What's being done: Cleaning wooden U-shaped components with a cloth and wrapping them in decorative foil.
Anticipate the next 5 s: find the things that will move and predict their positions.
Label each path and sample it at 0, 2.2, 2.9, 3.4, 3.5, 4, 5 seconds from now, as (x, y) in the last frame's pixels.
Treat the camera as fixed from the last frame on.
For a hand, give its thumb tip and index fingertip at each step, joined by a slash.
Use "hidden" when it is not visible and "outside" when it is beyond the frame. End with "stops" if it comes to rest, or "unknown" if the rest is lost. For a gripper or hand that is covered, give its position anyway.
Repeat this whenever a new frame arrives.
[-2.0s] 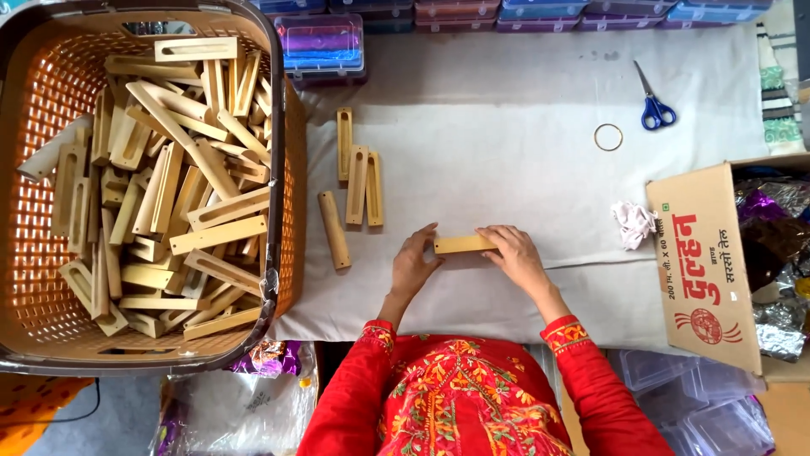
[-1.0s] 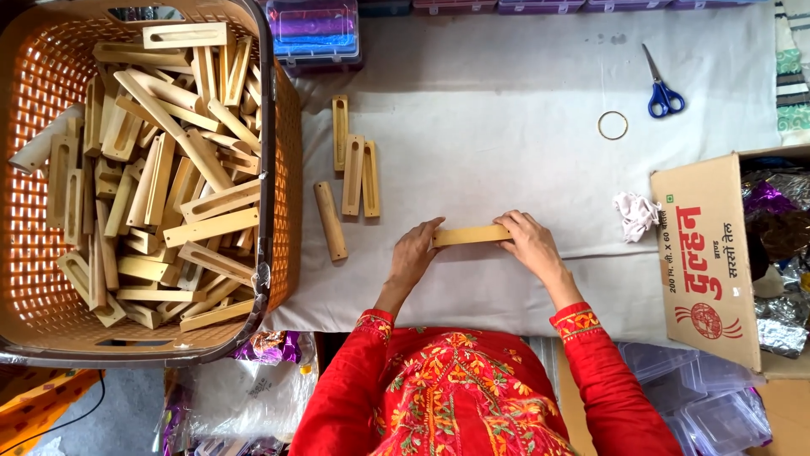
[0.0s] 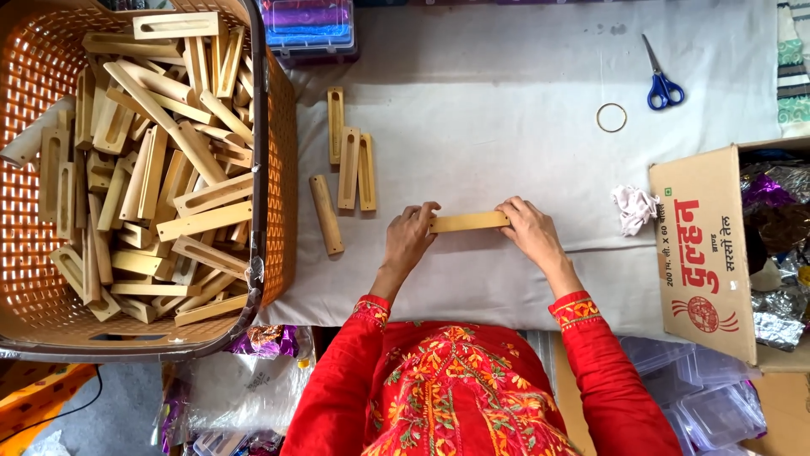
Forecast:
wooden U-shaped block: (470, 222) (454, 210) stops
silver and brown foil sheet: hidden (758, 243) (789, 256) (622, 191) (554, 195) (463, 225) (469, 228)
crumpled copper-brown foil sheet: hidden (777, 221) (751, 252) (672, 262) (622, 265) (565, 340) outside
round beige stone: hidden hidden hidden outside outside outside (807, 256)
right hand: (501, 232)/(498, 212) (751, 259)/(752, 262) outside (576, 230)/(581, 237) (513, 231)/(519, 238) (766, 241)/(773, 235) outside

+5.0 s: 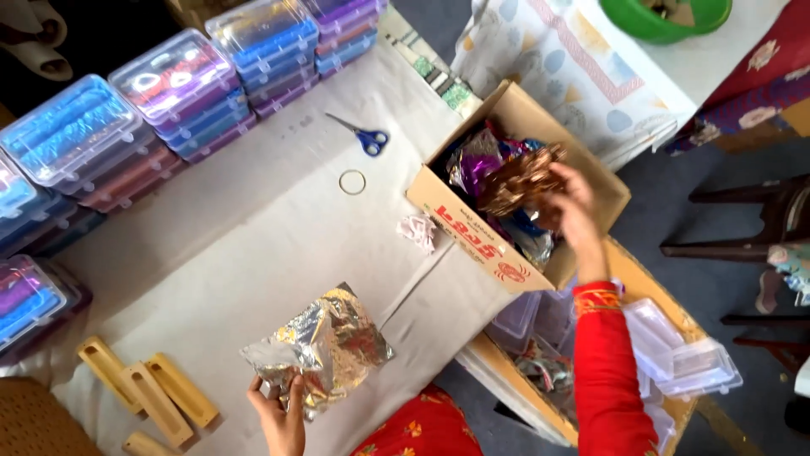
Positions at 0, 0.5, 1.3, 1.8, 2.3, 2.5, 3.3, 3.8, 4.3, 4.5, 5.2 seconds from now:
wooden U-shaped block: (296, 345) (296, 345) (296, 345) (296, 345) (296, 345) (297, 342) (300, 330) (302, 323) (313, 319) (338, 291) (314, 363)
silver and brown foil sheet: (320, 348) (322, 347) (318, 355) (312, 347) (325, 386) (319, 371) (293, 355) (266, 376) (276, 390) (284, 375) (275, 341)
crumpled copper-brown foil sheet: (521, 185) (491, 195) (491, 195) hidden hidden hidden hidden hidden hidden hidden hidden
round beige stone: (528, 197) (525, 194) (511, 188) hidden hidden hidden hidden hidden hidden hidden hidden
left hand: (295, 379)/(265, 372) (301, 378)/(265, 370) (287, 385)/(254, 381) (287, 386)/(258, 379) (286, 383)/(272, 366) (270, 392)/(251, 369) (268, 378)/(254, 372) (279, 388)/(247, 372) (285, 405)/(263, 392) (292, 392)/(271, 373) (290, 362)/(282, 352)
right hand: (548, 200)/(553, 172) (538, 204)/(528, 177) (506, 196)/(517, 180) (505, 188)/(510, 169) (299, 348)/(288, 320) (307, 325)/(301, 308) (303, 299)/(298, 284) (321, 328)/(294, 309) (325, 325)/(309, 312) (345, 311)/(342, 289) (327, 366)/(309, 348)

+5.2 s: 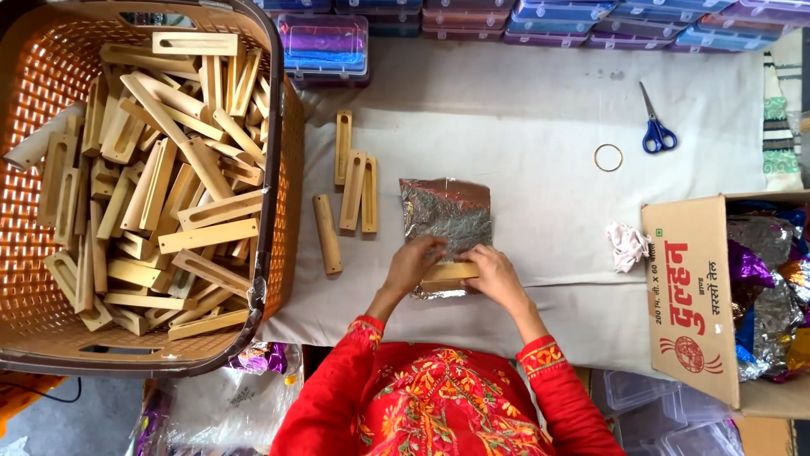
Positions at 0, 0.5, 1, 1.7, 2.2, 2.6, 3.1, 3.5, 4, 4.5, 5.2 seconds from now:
silver and brown foil sheet: (445, 231) (462, 263) (465, 257) (462, 250) (459, 242) (461, 239) (458, 240) (458, 239) (453, 246) (455, 239) (451, 215)
left hand: (444, 255)/(444, 243) (418, 273)/(417, 254) (431, 279)/(428, 260) (420, 258)/(427, 252) (429, 249)/(420, 246) (444, 255)/(444, 242) (443, 263)/(444, 247) (441, 262)/(441, 248) (441, 259)/(439, 245) (443, 253)/(439, 241) (431, 261)/(441, 226)
right hand: (464, 282)/(463, 258) (471, 267)/(470, 248) (475, 263)/(479, 245) (481, 264)/(483, 247) (475, 250)/(480, 232) (469, 246)/(479, 232) (481, 239)/(482, 228) (484, 242)/(488, 231) (459, 262)/(467, 245) (465, 257)/(471, 233) (465, 254)/(477, 233)

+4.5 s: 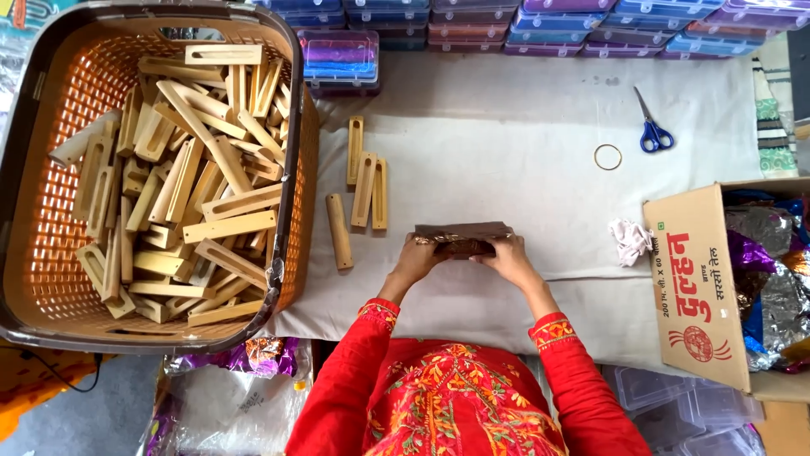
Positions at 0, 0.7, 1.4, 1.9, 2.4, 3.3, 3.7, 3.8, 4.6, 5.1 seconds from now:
silver and brown foil sheet: (462, 241) (458, 218) (457, 224) (460, 234) (457, 221) (459, 222) (464, 238) (464, 240) (455, 238) (457, 232)
left hand: (451, 254)/(446, 243) (439, 262)/(449, 228) (435, 261)/(433, 227) (431, 255)/(418, 231) (429, 245)/(424, 233) (406, 231)/(404, 219) (441, 239)/(431, 211) (441, 239)/(441, 223) stops
right hand: (472, 258)/(477, 235) (472, 255)/(483, 235) (473, 260)/(482, 241) (481, 257)/(500, 230) (486, 245)/(498, 232) (485, 241)/(501, 219) (484, 242)/(504, 217) (485, 244)/(505, 214) (475, 245)/(468, 234) (477, 237)/(471, 226)

